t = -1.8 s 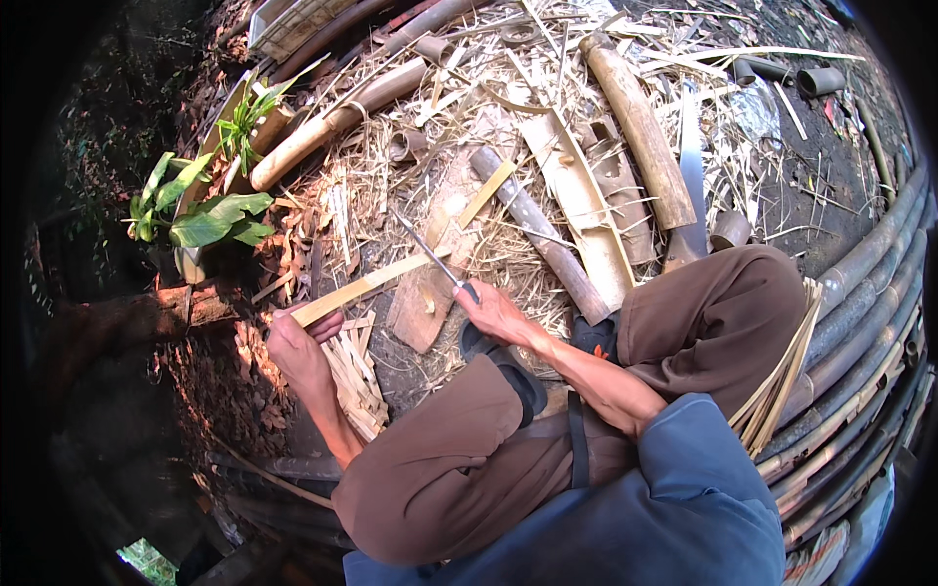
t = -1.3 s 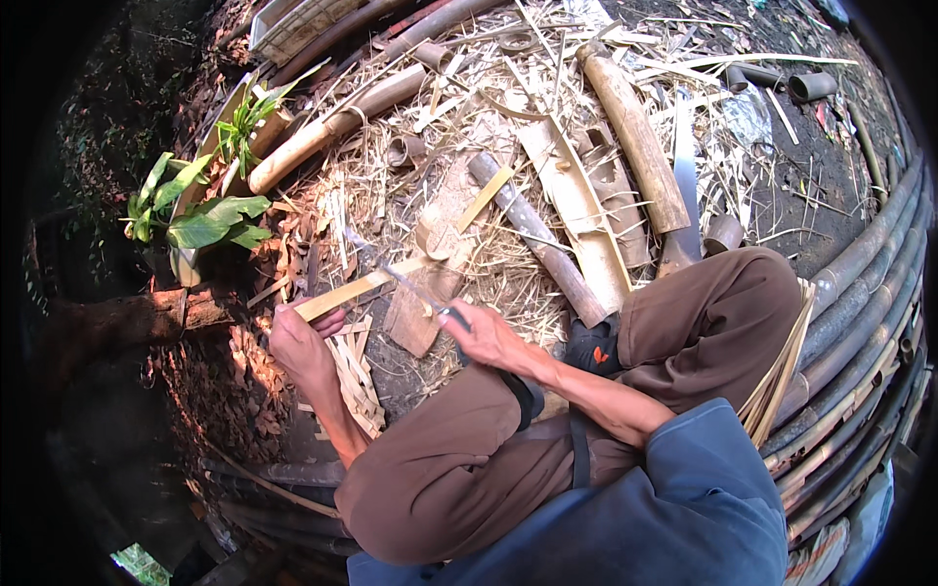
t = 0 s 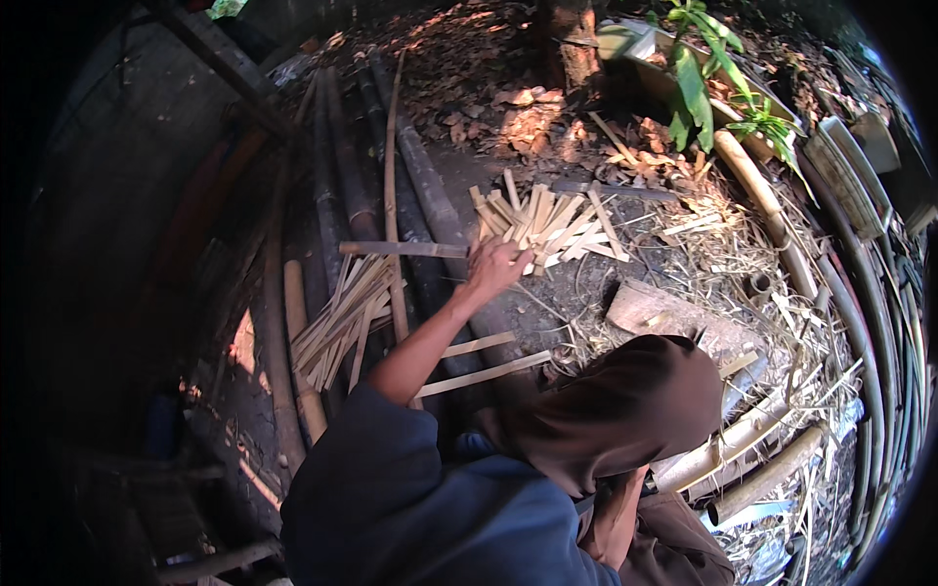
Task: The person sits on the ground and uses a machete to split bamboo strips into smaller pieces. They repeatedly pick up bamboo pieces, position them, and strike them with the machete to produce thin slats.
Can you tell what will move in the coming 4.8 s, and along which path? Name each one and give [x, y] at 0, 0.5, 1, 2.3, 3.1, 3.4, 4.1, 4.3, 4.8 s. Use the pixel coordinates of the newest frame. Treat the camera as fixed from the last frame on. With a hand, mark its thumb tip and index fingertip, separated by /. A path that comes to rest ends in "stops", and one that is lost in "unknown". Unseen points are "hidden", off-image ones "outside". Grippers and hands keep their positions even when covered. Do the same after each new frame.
machete with black handle: hidden [703, 350] [737, 337] [681, 310] [673, 268] [679, 267] [717, 300] [714, 299] [721, 311]
hand saw with wooden handle: [736, 515] [736, 515] [736, 515] [736, 515] [736, 515] [715, 507] [740, 542] [813, 582] [733, 370]
thin flat bamboo strip: [403, 249] [367, 304] [367, 304] hidden hidden hidden hidden hidden hidden
left hand: [530, 257]/[516, 254] [475, 272]/[468, 254] [560, 326]/[562, 324] [678, 252]/[673, 266] [683, 225]/[667, 235] [691, 227]/[680, 229] [734, 270]/[700, 284] [725, 266]/[695, 278] [731, 285]/[708, 295]
right hand: [659, 406]/[651, 409] [675, 382]/[666, 389] [706, 335]/[711, 336] [705, 405]/[719, 407] [677, 567]/[671, 565] [651, 526]/[645, 535] [702, 567]/[695, 560] outside [676, 448]/[678, 453]

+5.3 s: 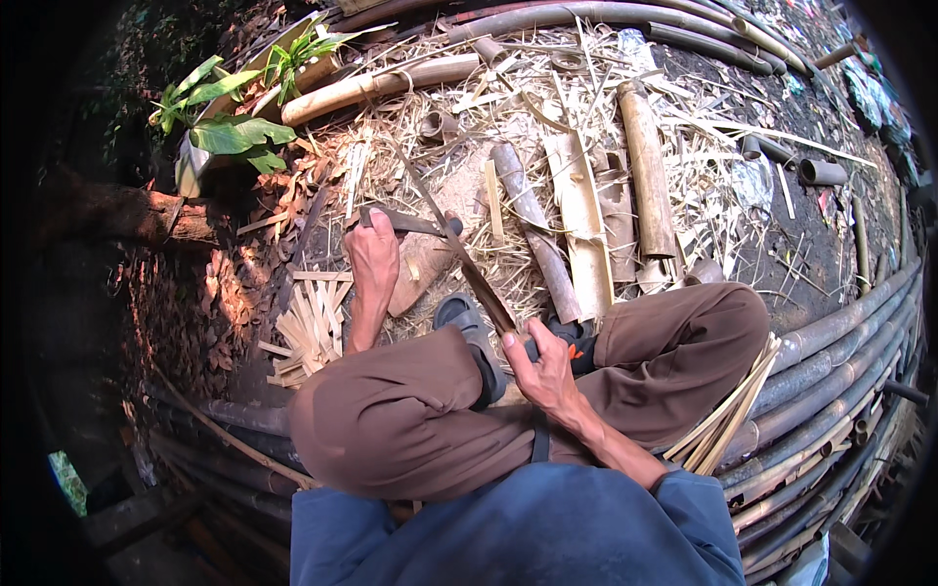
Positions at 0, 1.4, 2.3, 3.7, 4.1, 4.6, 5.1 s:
machete with black handle: [407, 223] [408, 220] [391, 215] [390, 218] [387, 218] [391, 212] [412, 199]
hand saw with wooden handle: [454, 242] [461, 263] [428, 218] [440, 228] [436, 230] [461, 283] [568, 157]
left hand: [376, 211]/[385, 232] [375, 208]/[385, 230] [352, 197]/[367, 227] [352, 202]/[369, 232] [350, 200]/[364, 234] [352, 196]/[364, 229] [325, 200]/[348, 199]
right hand: [506, 340]/[522, 340] [497, 337]/[510, 345] [500, 349]/[515, 334] [503, 336]/[521, 340] [500, 333]/[517, 340] [492, 340]/[505, 343] [714, 237]/[686, 256]

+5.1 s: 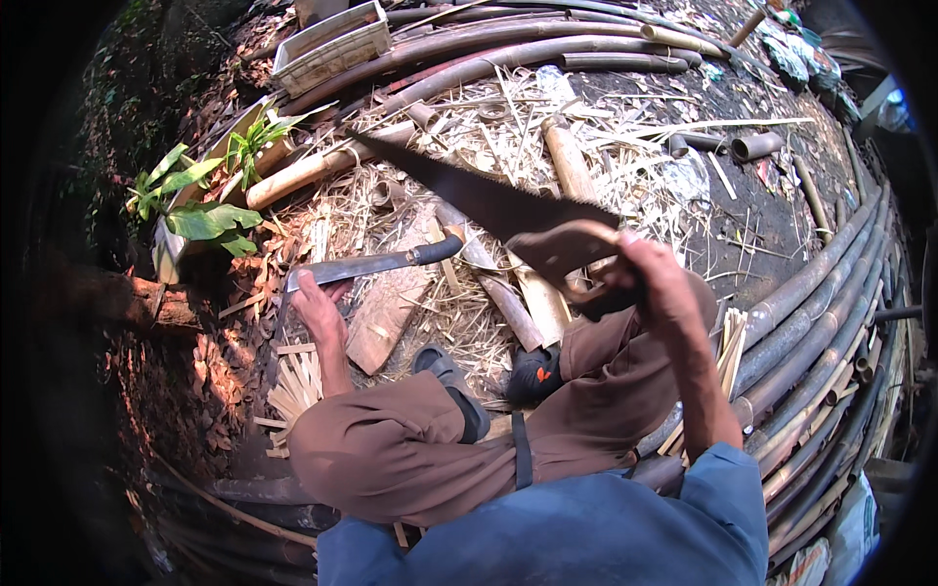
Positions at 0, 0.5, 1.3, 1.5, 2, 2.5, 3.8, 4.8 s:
machete with black handle: [374, 264] [371, 295] [488, 179] [547, 166] [587, 145] [422, 339] [350, 234] [366, 252]
hand saw with wooden handle: [491, 202] [552, 205] [627, 212] stops
grey-brown bamboo section: [494, 281] [494, 281] [494, 281] [494, 281] [473, 273] [251, 234] [366, 283] [297, 258]
left hand: [299, 273]/[319, 271] [301, 301]/[326, 299] [427, 126]/[453, 143] [493, 185]/[504, 196] [512, 282]/[515, 286] [195, 230]/[213, 238] [392, 267]/[389, 255] [316, 131]/[324, 125]
right hand: [626, 236]/[609, 260] [685, 269]/[689, 278] [547, 247]/[555, 190] [579, 237]/[593, 216] [590, 205]/[600, 187] [451, 363]/[451, 350] [417, 297]/[409, 263] [401, 281]/[402, 267]

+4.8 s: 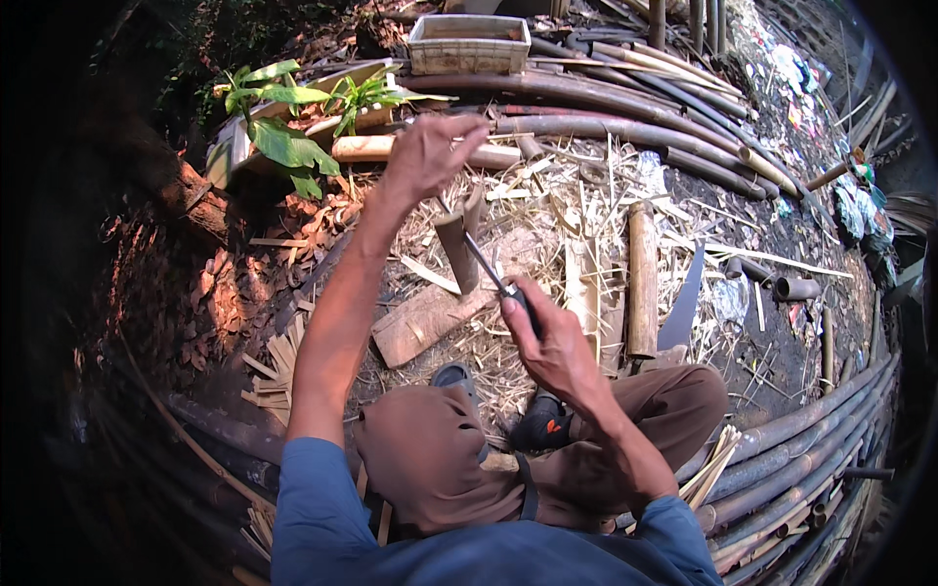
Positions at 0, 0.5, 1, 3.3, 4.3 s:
machete with black handle: [484, 264] [468, 277] [543, 273] [489, 320] [478, 306]
grey-brown bamboo section: [462, 246] [462, 231] [440, 257] [455, 296] [456, 275]
left hand: [484, 128]/[487, 126] [420, 200]/[448, 174] [327, 208]/[342, 206] [346, 262]/[372, 277] [368, 242]/[381, 253]
right hand: [509, 305]/[509, 291] [473, 313]/[481, 302] [549, 313]/[558, 304] [494, 352]/[497, 363] [482, 342]/[488, 349]

